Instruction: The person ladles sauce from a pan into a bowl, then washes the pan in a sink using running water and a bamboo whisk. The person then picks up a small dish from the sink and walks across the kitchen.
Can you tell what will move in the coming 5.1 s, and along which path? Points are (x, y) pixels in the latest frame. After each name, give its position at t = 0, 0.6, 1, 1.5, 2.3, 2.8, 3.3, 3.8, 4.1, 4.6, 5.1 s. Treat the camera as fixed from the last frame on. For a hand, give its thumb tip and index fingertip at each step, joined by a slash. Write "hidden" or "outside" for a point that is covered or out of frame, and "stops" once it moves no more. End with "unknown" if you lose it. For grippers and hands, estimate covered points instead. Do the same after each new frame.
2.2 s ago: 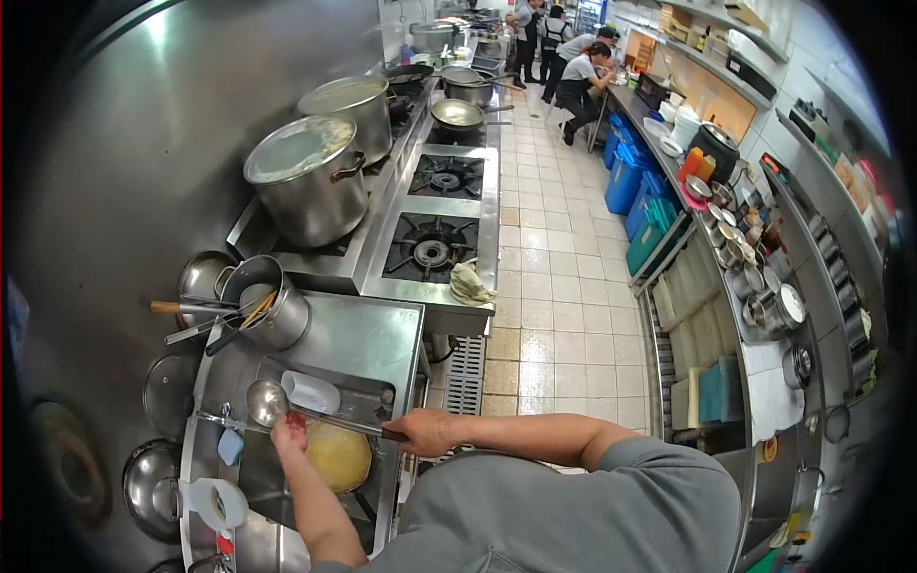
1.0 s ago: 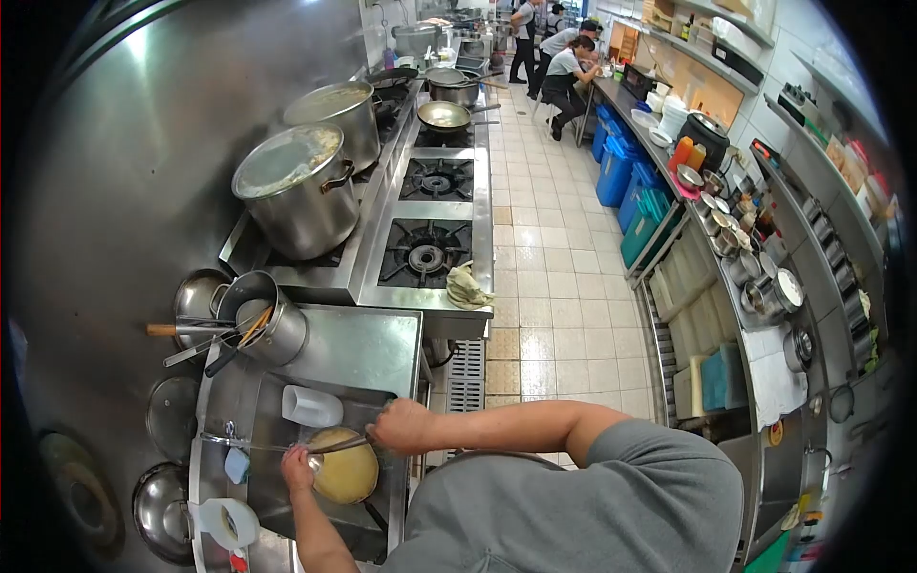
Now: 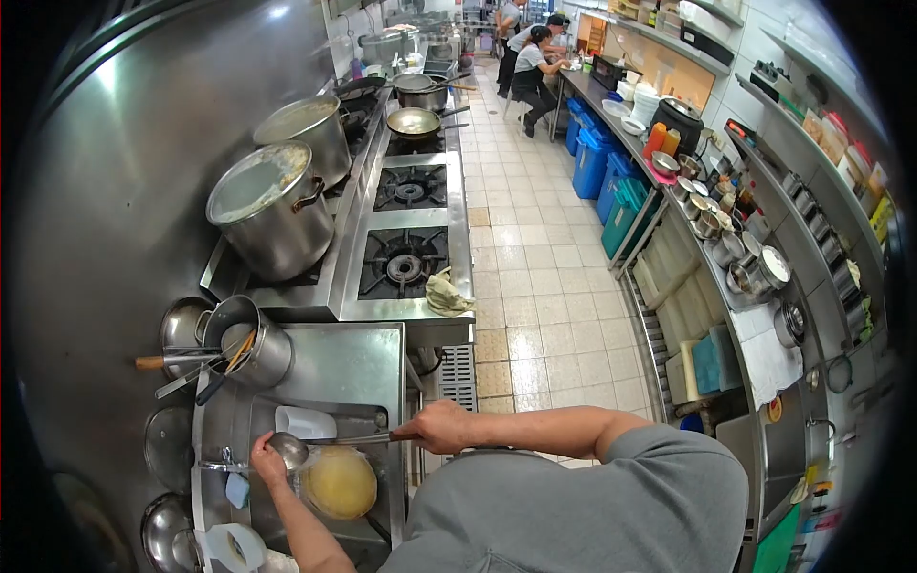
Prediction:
long steel ladle with wooden handle: (341, 440) (332, 444) (329, 444) (317, 445) (318, 464) (328, 435) (314, 440) (306, 463) (310, 463) (370, 391) (278, 343)
left hand: (268, 442)/(268, 436) (257, 450)/(253, 445) (251, 448)/(252, 460) (242, 459)/(237, 456) (278, 473)/(272, 472) (256, 451)/(253, 459) (235, 469)/(242, 456) (254, 468)/(262, 465) (242, 472)/(252, 474) (372, 493)/(376, 499) (387, 527)/(392, 536)
right hand: (417, 442)/(400, 433) (404, 447)/(387, 438) (406, 451)/(386, 439) (399, 452)/(380, 445) (359, 479)/(352, 473) (378, 459)/(358, 457) (404, 449)/(381, 453) (370, 455)/(353, 446) (381, 446)/(368, 434) (443, 421)/(448, 415) (310, 389)/(306, 372)

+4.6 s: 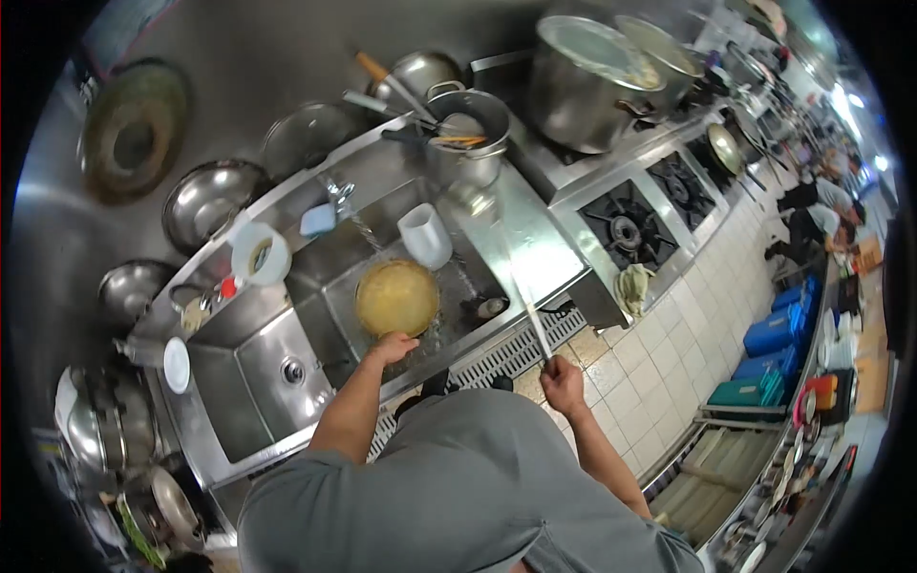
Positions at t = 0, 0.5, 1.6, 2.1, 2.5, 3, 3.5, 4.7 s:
long steel ladle with wooden handle: (516, 281) (493, 167) (408, 155) stops
bamboo whisk brush: (484, 307) (484, 307) (452, 303) (410, 294) (414, 293) (428, 294) (419, 320) (409, 306)
left hand: (416, 340)/(410, 346) (383, 368)/(376, 375) (369, 372)/(363, 376) (366, 373)/(361, 365) (364, 370)/(358, 367) (365, 367)/(356, 372) (366, 366)/(357, 370) (363, 375)/(359, 360)
right hand: (543, 369)/(552, 369) (505, 236)/(514, 219) (476, 306)/(473, 298) (429, 309)/(420, 291) (438, 304)/(424, 287) (456, 305)/(440, 298) (443, 326)/(425, 315) (425, 323)/(410, 312)

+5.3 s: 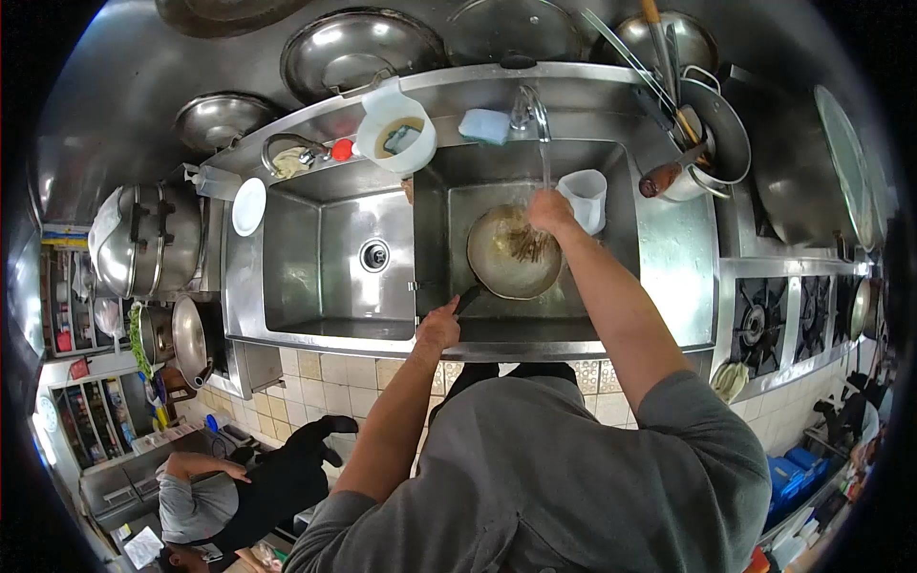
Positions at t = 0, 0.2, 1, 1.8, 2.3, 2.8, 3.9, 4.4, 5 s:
bamboo whisk brush: (530, 238) (530, 245) (498, 279) (488, 263) (517, 243) (552, 266) (521, 241) (514, 248) (512, 261)
right hand: (535, 208)/(538, 207) (537, 221)/(540, 220) (531, 304)/(529, 298) (501, 298)/(510, 283) (504, 281)/(510, 272) (576, 297)/(564, 273) (539, 281)/(540, 266) (542, 274)/(539, 265) (531, 289)/(532, 275)

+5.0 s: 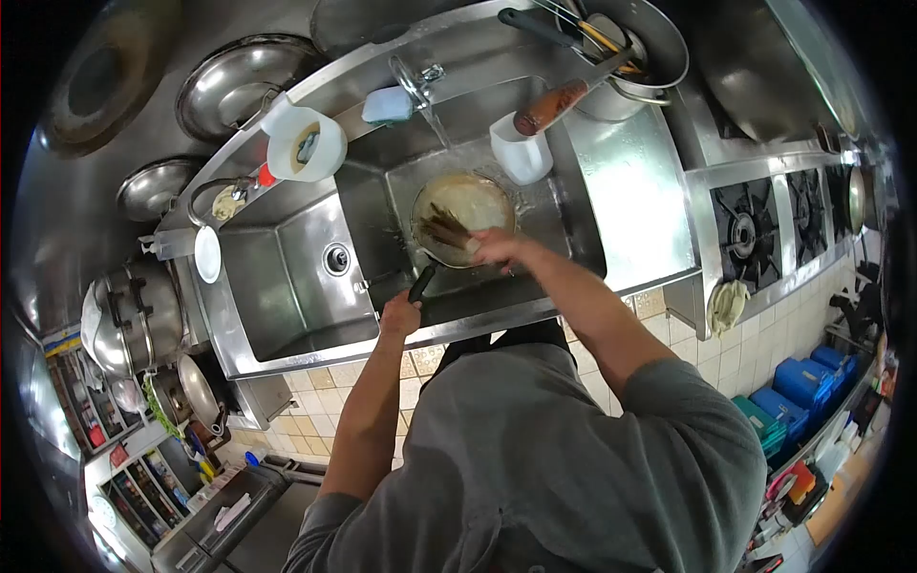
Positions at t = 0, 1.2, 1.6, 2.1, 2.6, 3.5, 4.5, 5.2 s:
frying pan with black handle: (463, 221) (463, 207) (460, 209) (454, 214) (462, 223) (464, 225) (474, 204) (415, 237)
bamboo whisk brush: (451, 232) (471, 236) (477, 256) (508, 200) (499, 221) (478, 233) (573, 254) (536, 264)
left hand: (418, 300)/(410, 290) (421, 295)/(412, 281) (421, 295)/(412, 282) (420, 295)/(411, 285) (420, 290)/(415, 291) (419, 290)/(414, 284) (438, 120)/(432, 130) (391, 301)/(387, 296)
right hand: (477, 256)/(478, 241) (510, 254)/(506, 231) (517, 266)/(509, 250) (530, 232)/(522, 210) (524, 257)/(515, 240) (476, 277)/(477, 268) (568, 276)/(571, 268) (456, 199)/(461, 200)

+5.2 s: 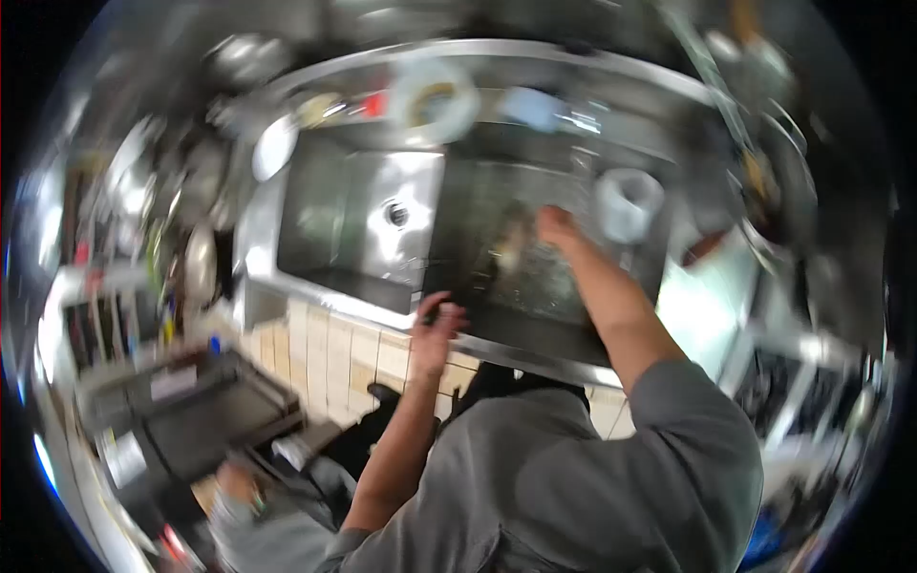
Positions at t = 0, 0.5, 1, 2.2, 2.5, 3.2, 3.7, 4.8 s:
frying pan with black handle: (500, 255) (437, 251) (481, 230) (485, 423) (530, 495) (562, 488) (682, 545) (715, 516)
bamboo whisk brush: (596, 342) (569, 340) (569, 340) (569, 340) hidden hidden hidden hidden
small round metal strainer dish: hidden (552, 246) (547, 258) (572, 488) (578, 513) (580, 530) (577, 528) (345, 423)
left hand: (449, 304)/(445, 294) (429, 301)/(433, 297) (431, 286)/(435, 280) (463, 341)/(466, 348) (497, 390)/(495, 403) (491, 407)/(486, 397) (586, 458)/(578, 455) (630, 489)/(657, 488)
right hand: (542, 226)/(545, 228) (552, 225)/(548, 219) (554, 257)/(549, 251) (567, 497)/(576, 497) (572, 521)/(579, 520) (572, 537)/(578, 537) (569, 534)/(573, 535) (337, 422)/(339, 420)

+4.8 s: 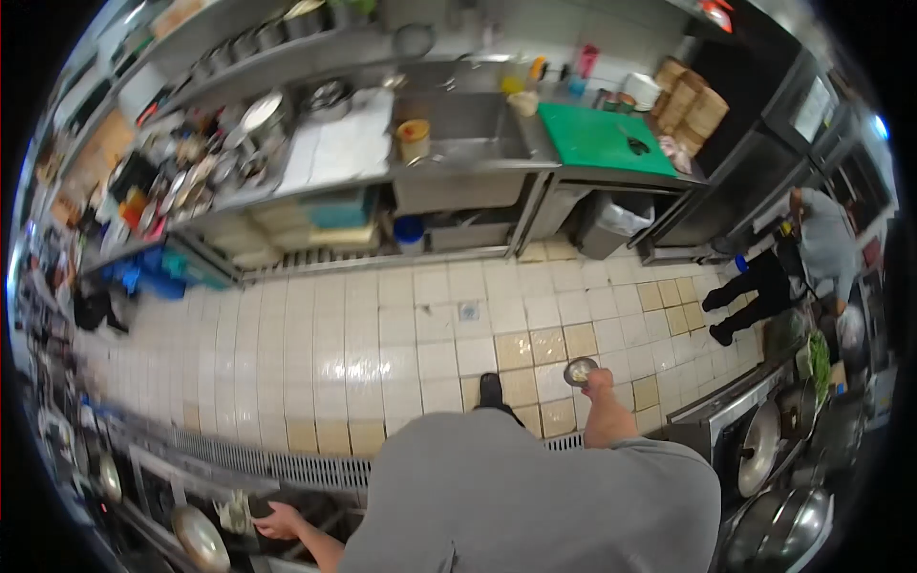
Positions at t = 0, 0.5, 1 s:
small round metal strainer dish: (580, 372) (609, 220) (629, 342)
left hand: (270, 504)/(254, 520) (389, 402)/(383, 406) (435, 236)/(430, 240)
right hand: (589, 372)/(588, 370) (618, 228)/(620, 226) (631, 342)/(630, 345)

